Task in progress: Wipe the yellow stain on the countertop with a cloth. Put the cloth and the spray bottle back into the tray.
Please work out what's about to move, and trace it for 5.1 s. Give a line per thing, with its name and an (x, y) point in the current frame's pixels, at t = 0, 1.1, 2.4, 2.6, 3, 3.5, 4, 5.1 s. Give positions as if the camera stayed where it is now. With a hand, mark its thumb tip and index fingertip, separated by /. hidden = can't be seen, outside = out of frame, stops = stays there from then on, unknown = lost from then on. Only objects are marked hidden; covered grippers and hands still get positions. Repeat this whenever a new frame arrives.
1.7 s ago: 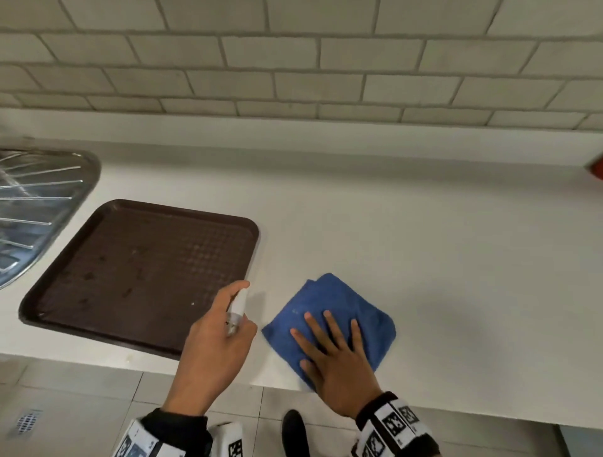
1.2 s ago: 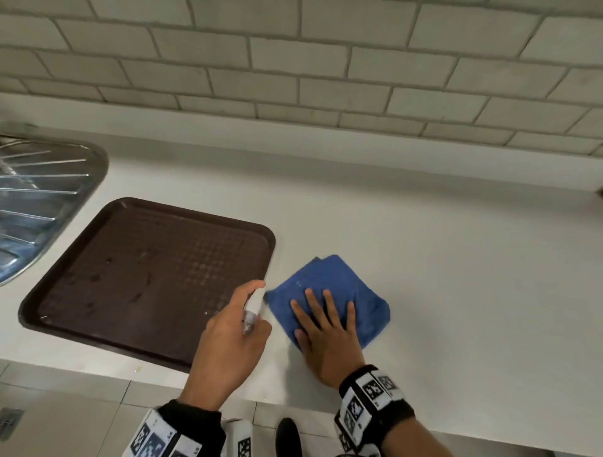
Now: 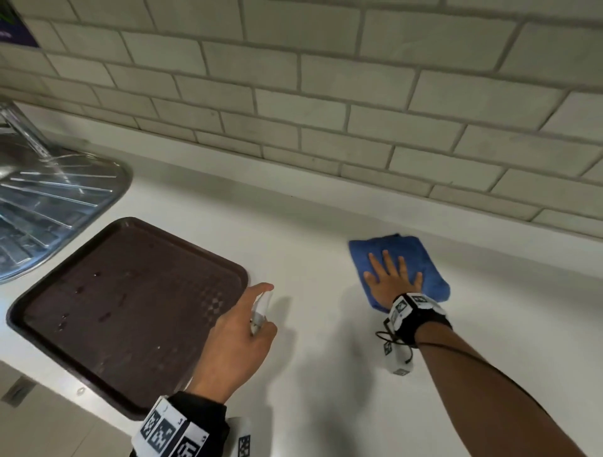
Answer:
blue cloth: (399, 269) (392, 401) (368, 451) (362, 450) (298, 409) (131, 319) (143, 330) (177, 315)
small white spray bottle: (258, 314) (294, 343) outside outside (145, 415) (58, 294) (70, 269) (121, 241)
left hand: (268, 323)/(275, 287) (299, 351)/(314, 318) outside/(279, 439) outside/(262, 437) (178, 409)/(193, 375) (86, 305)/(98, 270) (94, 279)/(105, 250) (132, 240)/(139, 228)
right hand: (366, 272)/(371, 255) (349, 428)/(355, 397) (405, 455)/(403, 454) (392, 437)/(392, 422) (298, 376)/(307, 352) (127, 292)/(134, 276) (143, 305)/(153, 299) (208, 305)/(216, 279)

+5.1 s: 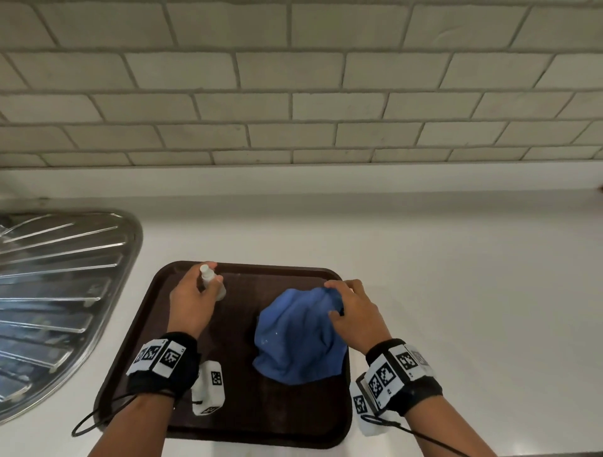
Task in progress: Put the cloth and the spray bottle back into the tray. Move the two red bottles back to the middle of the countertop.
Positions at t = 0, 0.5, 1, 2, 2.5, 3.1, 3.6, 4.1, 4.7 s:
left hand: (219, 279)/(215, 264) (282, 335)/(256, 307) unknown
right hand: (334, 311)/(326, 284) (412, 381)/(404, 365) unknown

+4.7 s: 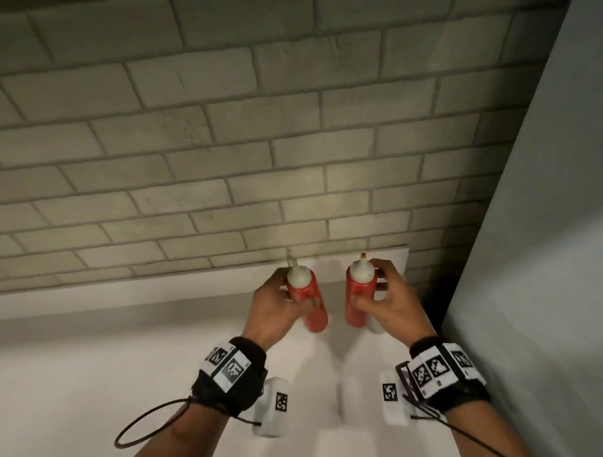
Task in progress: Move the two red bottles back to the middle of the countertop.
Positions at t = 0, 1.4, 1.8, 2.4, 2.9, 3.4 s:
red squeeze bottle: (307, 299) outside (54, 363) (113, 297) (131, 294) (143, 295)
red squeeze bottle: (359, 294) outside (121, 366) (144, 301) (150, 292) (155, 292)
left hand: (317, 302)/(303, 276) outside (5, 383)/(2, 344) (87, 301)/(88, 278) (110, 294)/(111, 277) (122, 292)/(124, 276)
right hand: (352, 301)/(363, 267) outside/(12, 453) (64, 386)/(85, 342) (106, 304)/(126, 279) (114, 294)/(135, 272) (121, 291)/(139, 271)

